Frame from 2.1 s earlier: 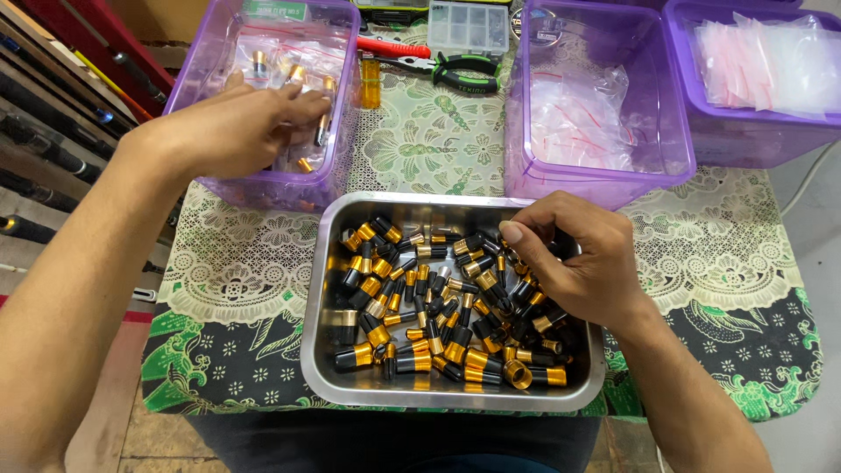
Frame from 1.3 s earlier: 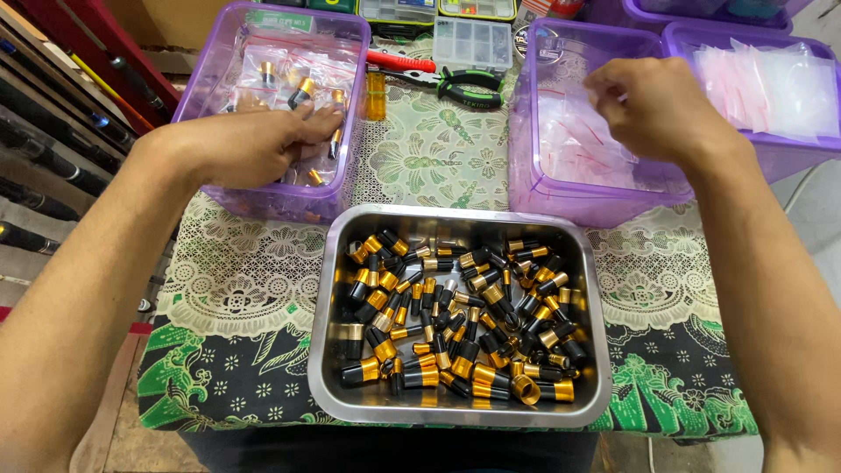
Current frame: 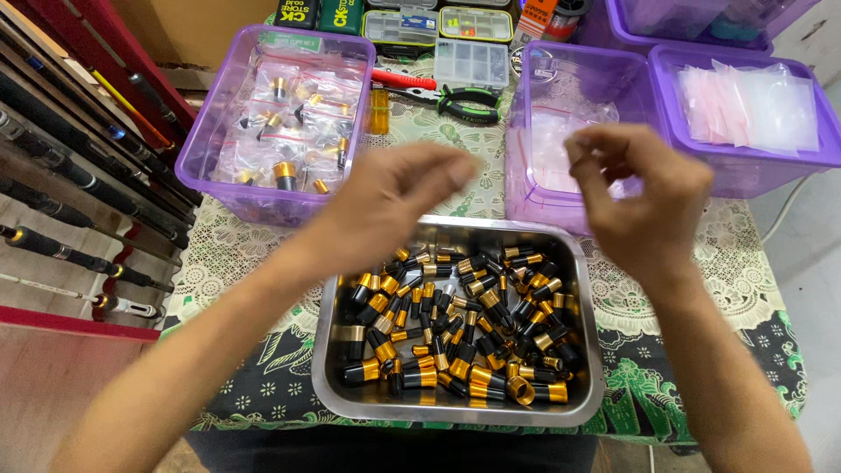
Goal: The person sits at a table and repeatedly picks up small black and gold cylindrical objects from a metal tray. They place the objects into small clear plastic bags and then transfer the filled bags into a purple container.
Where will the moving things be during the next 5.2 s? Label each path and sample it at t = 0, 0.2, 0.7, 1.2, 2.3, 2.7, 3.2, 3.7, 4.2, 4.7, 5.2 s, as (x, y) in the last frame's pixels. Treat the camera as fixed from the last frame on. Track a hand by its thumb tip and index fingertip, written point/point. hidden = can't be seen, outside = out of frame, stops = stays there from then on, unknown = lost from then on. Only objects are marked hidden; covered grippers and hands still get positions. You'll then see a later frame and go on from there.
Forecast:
small clear zip bag: (559, 155) (524, 191) (496, 237) (486, 251) (471, 252) (469, 259) (470, 247) (456, 229) (430, 213) (429, 213) (441, 227)
left hand: (461, 169)/(481, 161) (506, 187)/(535, 195) (488, 247)/(499, 240) (479, 253)/(498, 247) (490, 271)/(490, 222) (491, 264)/(494, 232) (490, 265)/(484, 219) (480, 240)/(471, 198) (455, 227)/(447, 192) (451, 223)/(447, 188) (467, 248)/(462, 203)
right hand: (575, 146)/(576, 145) (524, 210)/(524, 207) (516, 241)/(530, 224) (501, 260)/(514, 243) (484, 279)/(487, 248) (481, 282)/(487, 255) (475, 279)/(479, 249) (479, 256)/(489, 221) (401, 347)/(406, 334) (405, 342)/(394, 325) (500, 222)/(509, 204)

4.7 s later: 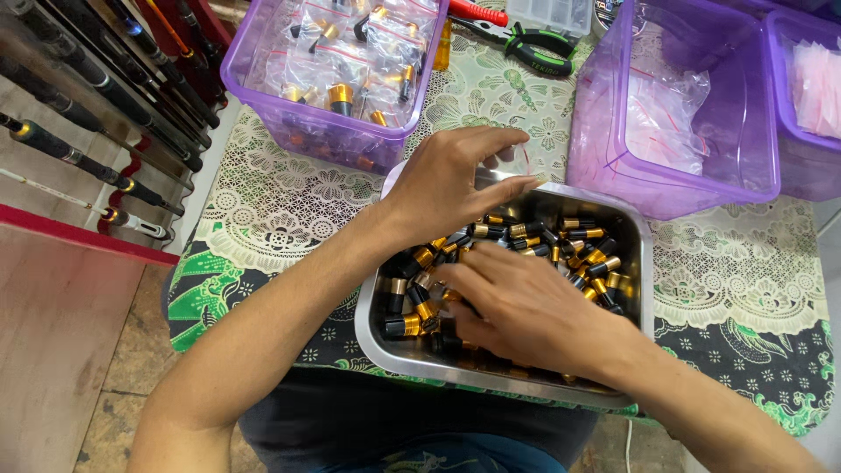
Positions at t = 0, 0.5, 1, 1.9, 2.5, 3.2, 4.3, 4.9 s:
small clear zip bag: (503, 164) (514, 183) (526, 189) (534, 197) (541, 198) (553, 203) (541, 222) (546, 212)
black and gold cylindrical cap: hidden (587, 176) (553, 193) hidden hidden hidden (532, 236) (528, 227)
left hand: (529, 179)/(529, 138) (539, 210)/(542, 158) (544, 220)/(551, 166) (542, 233)/(560, 180) (550, 221)/(560, 182) (559, 195)/(560, 201) (556, 209)/(557, 213) (556, 194)/(553, 198)
right hand: (455, 301)/(446, 282) (594, 185)/(609, 166) (570, 199)/(572, 178) (567, 202)/(568, 196) (574, 206)/(567, 186) (570, 208)/(585, 176) (557, 215)/(563, 218) (568, 208)/(575, 216)

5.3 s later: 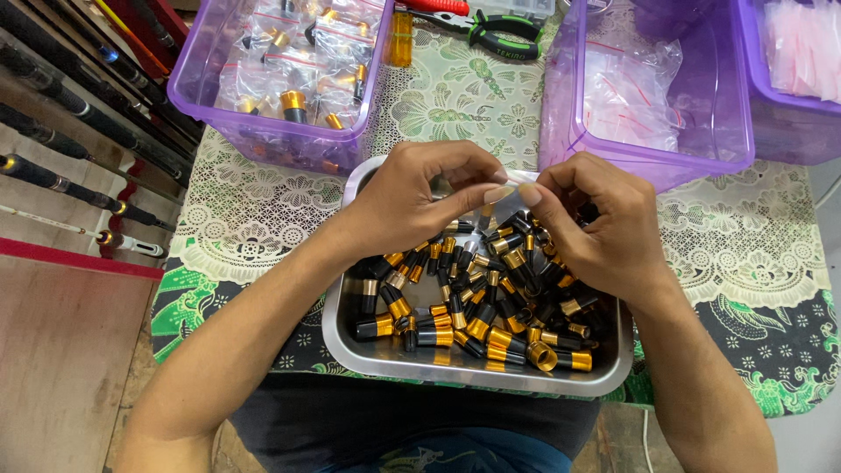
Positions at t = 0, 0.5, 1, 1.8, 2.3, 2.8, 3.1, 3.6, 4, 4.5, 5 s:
small clear zip bag: (505, 202) (434, 108) (248, 47) hidden hidden hidden hidden (240, 54) stops
black and gold cylindrical cap: (486, 215) (422, 127) (244, 60) hidden hidden hidden hidden (235, 62) stops
small clear zip bag: hidden hidden hidden hidden hidden hidden hidden (576, 73) (513, 134) (483, 157) (477, 181)
left hand: (498, 192)/(502, 183) (412, 93)/(425, 77) (241, 20)/outside (321, 84)/(303, 86) (318, 44)/outside (343, 70)/(328, 4) (341, 24)/outside (500, 101)/(536, 109) (502, 131)/(534, 105) (505, 183)/(498, 126) (505, 203)/(499, 158)
right hand: (526, 188)/(542, 201) (519, 194)/(529, 195) (506, 202)/(511, 203) (503, 207)/(513, 209) (596, 131)/(605, 135) (668, 83)/(641, 61) (652, 85)/(629, 61) (619, 92)/(611, 89) (534, 172)/(532, 171) (549, 188)/(547, 168) (535, 206)/(525, 181)

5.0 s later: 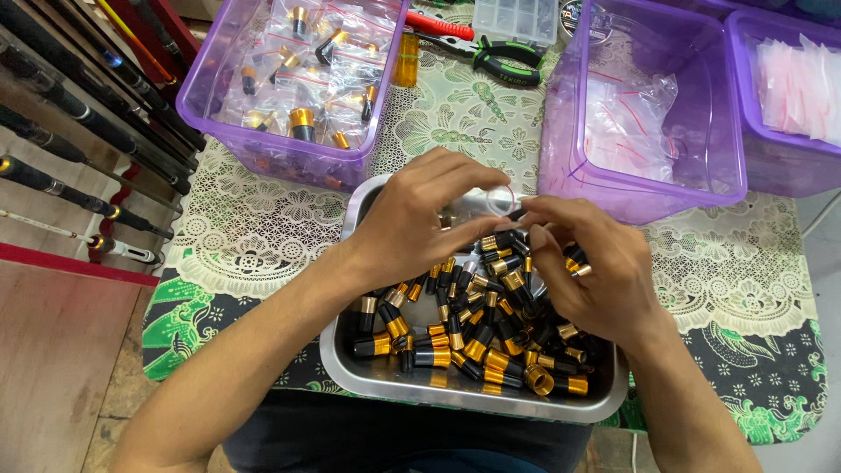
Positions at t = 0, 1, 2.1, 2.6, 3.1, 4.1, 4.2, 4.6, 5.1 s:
small clear zip bag: (481, 205) (470, 191) (481, 219) (487, 228) (502, 234) (502, 221) (503, 217) (512, 218) (502, 236)
black and gold cylindrical cap: hidden hidden (540, 225) (527, 225) (515, 225) (492, 225) (493, 221) (506, 221) (495, 244)
left hand: (507, 228)/(503, 184) (494, 219)/(493, 168) (496, 252)/(504, 202) (502, 256)/(518, 214) (499, 252)/(536, 208) (501, 252)/(485, 244) (500, 248)/(487, 237) (502, 246)/(510, 228) (503, 234)/(509, 233)
right hand: (537, 232)/(528, 208) (528, 281)/(523, 250) (541, 238)/(555, 220) (534, 240)/(535, 223) (526, 249)/(529, 235) (535, 234)/(540, 231) (536, 233)/(542, 231) (539, 230)/(547, 225) (521, 241)/(527, 236)

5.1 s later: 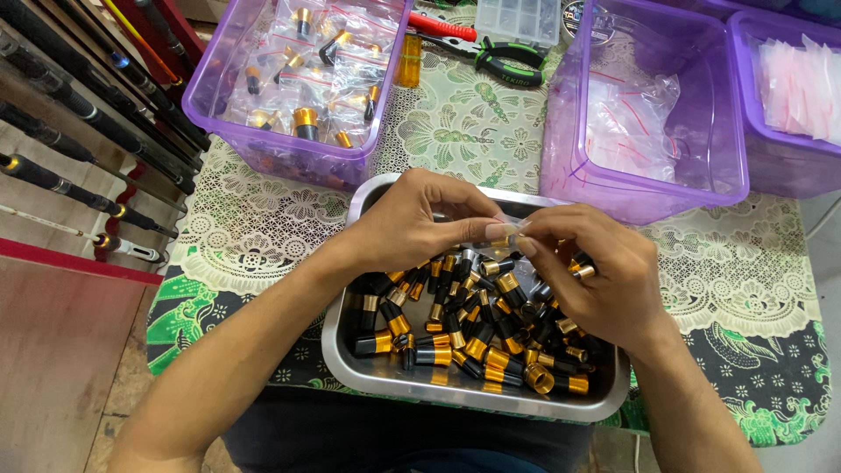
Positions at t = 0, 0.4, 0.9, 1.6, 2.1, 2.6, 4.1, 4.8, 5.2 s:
small clear zip bag: (503, 234) (505, 233) (509, 236) (507, 244) (507, 246) (508, 240) (416, 72) (314, 5) hidden
black and gold cylindrical cap: (495, 242) (495, 241) (501, 241) (502, 251) (499, 259) (496, 250) (406, 93) (324, 19) hidden
left hand: (504, 231)/(510, 232) (507, 224)/(509, 229) (507, 228)/(510, 227) (512, 243)/(519, 240) (513, 244)/(511, 250) (511, 227)/(510, 234) (404, 79)/(402, 50) (314, 1)/outside (392, 44)/outside
right hand: (522, 239)/(527, 234) (528, 237)/(536, 225) (532, 237)/(548, 224) (519, 243)/(525, 241) (517, 248)/(526, 251) (528, 243)/(532, 246) (534, 232)/(538, 230) (528, 242)/(531, 241) (523, 244)/(531, 244)

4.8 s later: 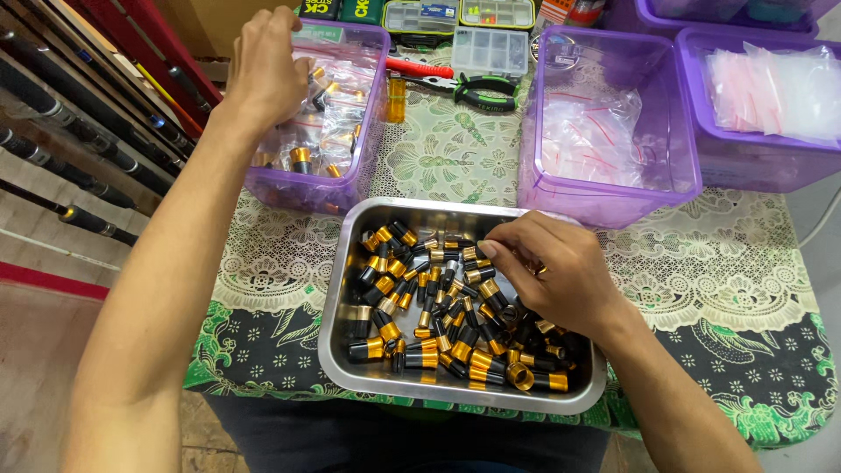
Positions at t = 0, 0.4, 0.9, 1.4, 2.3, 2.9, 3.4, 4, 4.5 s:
small clear zip bag: hidden hidden hidden hidden hidden (595, 92) (505, 190) (480, 217) (458, 216)
left hand: (307, 62)/(298, 30) (366, 91)/(341, 52) (364, 100)/(344, 66) (366, 100)/(344, 64) (396, 46)/(396, 40) (477, 175)/(482, 147) (476, 201)/(480, 182) (476, 221)/(486, 215) (483, 231)/(485, 183)
right hand: (486, 246)/(490, 245) (482, 248)/(491, 248) (479, 248)/(485, 248) (517, 223)/(522, 221) (567, 149)/(591, 115) (604, 118)/(608, 106) (503, 210)/(505, 195) (497, 212)/(508, 237) (517, 224)/(482, 211)

